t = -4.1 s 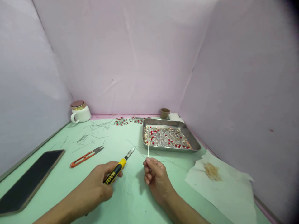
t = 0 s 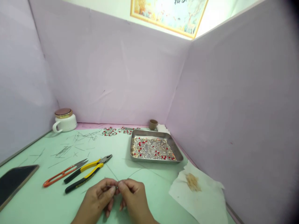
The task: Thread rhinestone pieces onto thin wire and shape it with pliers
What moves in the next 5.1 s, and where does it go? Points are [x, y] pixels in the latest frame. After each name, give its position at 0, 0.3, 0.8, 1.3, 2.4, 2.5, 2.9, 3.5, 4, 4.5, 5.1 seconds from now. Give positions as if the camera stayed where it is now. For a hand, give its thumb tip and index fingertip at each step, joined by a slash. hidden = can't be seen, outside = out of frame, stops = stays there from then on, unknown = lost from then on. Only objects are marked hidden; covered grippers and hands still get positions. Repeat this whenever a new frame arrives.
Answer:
thin wire strands: [117, 182] [118, 184] [122, 193] [121, 195] [121, 194] [120, 194] [121, 194] [121, 194] [121, 193] [115, 200] [114, 194]
left hand: [118, 187]/[117, 188] [118, 192]/[118, 192] [116, 199]/[117, 194] [115, 202]/[117, 197] [115, 202]/[118, 198] [115, 202]/[118, 198] [115, 203]/[117, 198] [115, 204]/[117, 199] [116, 203]/[118, 200] [112, 192]/[110, 200] [112, 192]/[110, 199]
right hand: [118, 182]/[115, 194] [119, 181]/[117, 191] [129, 179]/[126, 183] [127, 180]/[124, 183] [127, 180]/[123, 185] [127, 180]/[123, 185] [126, 182]/[123, 186] [126, 182]/[123, 187] [126, 182]/[123, 187] [122, 190]/[119, 195] [118, 194]/[113, 198]

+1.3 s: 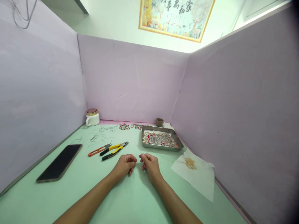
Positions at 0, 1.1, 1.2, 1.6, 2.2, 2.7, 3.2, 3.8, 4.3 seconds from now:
left hand: [135, 165]/[136, 162] [135, 165]/[137, 163] [135, 165]/[136, 163] [135, 165]/[136, 163] [135, 165]/[136, 163] [136, 165]/[137, 163] [134, 157]/[133, 162] [133, 158]/[132, 162] [134, 159]/[134, 162]
right hand: [142, 154]/[140, 157] [142, 154]/[139, 158] [142, 154]/[139, 158] [142, 154]/[139, 158] [141, 154]/[139, 159] [141, 154]/[139, 158] [139, 157]/[137, 161] stops

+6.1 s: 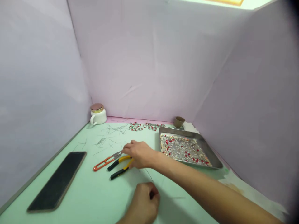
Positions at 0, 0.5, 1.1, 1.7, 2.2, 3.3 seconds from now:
yellow and black pliers: [124, 163] [116, 151] [125, 144] stops
thin wire strands: [156, 188] [157, 190] [145, 173] [153, 177] stops
orange thread snips: [108, 160] [102, 152] [105, 149] stops
left hand: [157, 197]/[158, 201] [154, 197]/[158, 200] [147, 173]/[146, 182] [152, 181]/[154, 184] [152, 181]/[153, 188] [154, 182]/[153, 190]
right hand: [130, 166]/[124, 156] [121, 157]/[118, 150] [179, 152]/[175, 151] [160, 175]/[160, 182] [160, 176]/[159, 182] [162, 177]/[162, 183]

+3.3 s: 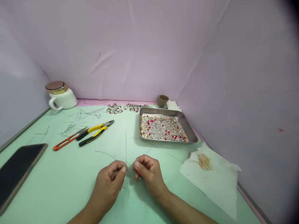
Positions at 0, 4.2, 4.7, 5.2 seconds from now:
thin wire strands: [127, 164] [120, 192] [119, 192] [122, 172]
right hand: [134, 162]/[135, 167] [130, 151]/[127, 152] [131, 152]/[127, 153] [134, 146]/[126, 148]

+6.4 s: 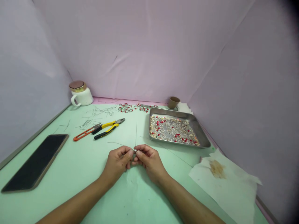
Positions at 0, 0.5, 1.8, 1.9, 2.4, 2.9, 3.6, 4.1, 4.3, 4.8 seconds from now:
thin wire strands: [135, 147] [135, 149] [134, 150] [133, 150] [133, 158] [128, 161] [132, 149] [136, 149] [134, 149] [132, 150]
left hand: [134, 151]/[133, 159] [133, 151]/[132, 154] [129, 150]/[130, 156] [128, 150]/[130, 157] [129, 150]/[131, 155] [124, 136]/[127, 131] [129, 146]/[130, 150] [128, 147]/[125, 147] [119, 140]/[111, 125] [131, 153]/[133, 157]
right hand: [136, 152]/[135, 150] [134, 154]/[133, 152] [133, 155]/[132, 154] [131, 156]/[131, 156] [133, 166]/[129, 172] [129, 167]/[127, 168] [132, 156]/[133, 158] [135, 154]/[134, 155] [133, 154]/[134, 155] [131, 156]/[131, 157]

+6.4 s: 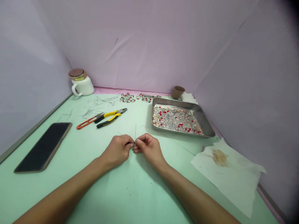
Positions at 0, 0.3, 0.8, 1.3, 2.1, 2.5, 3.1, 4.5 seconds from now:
left hand: [132, 144]/[134, 149] [132, 146]/[132, 151] [131, 145]/[132, 151] [132, 145]/[134, 149] [135, 142]/[136, 145] [134, 145]/[134, 147] [134, 142]/[136, 146] [137, 149]/[143, 149]
right hand: [136, 140]/[138, 142] [136, 142]/[137, 145] [136, 143]/[138, 146] [137, 144]/[137, 147] [136, 141]/[138, 141] [136, 143]/[137, 143] [137, 141]/[138, 141] [137, 156]/[134, 154]

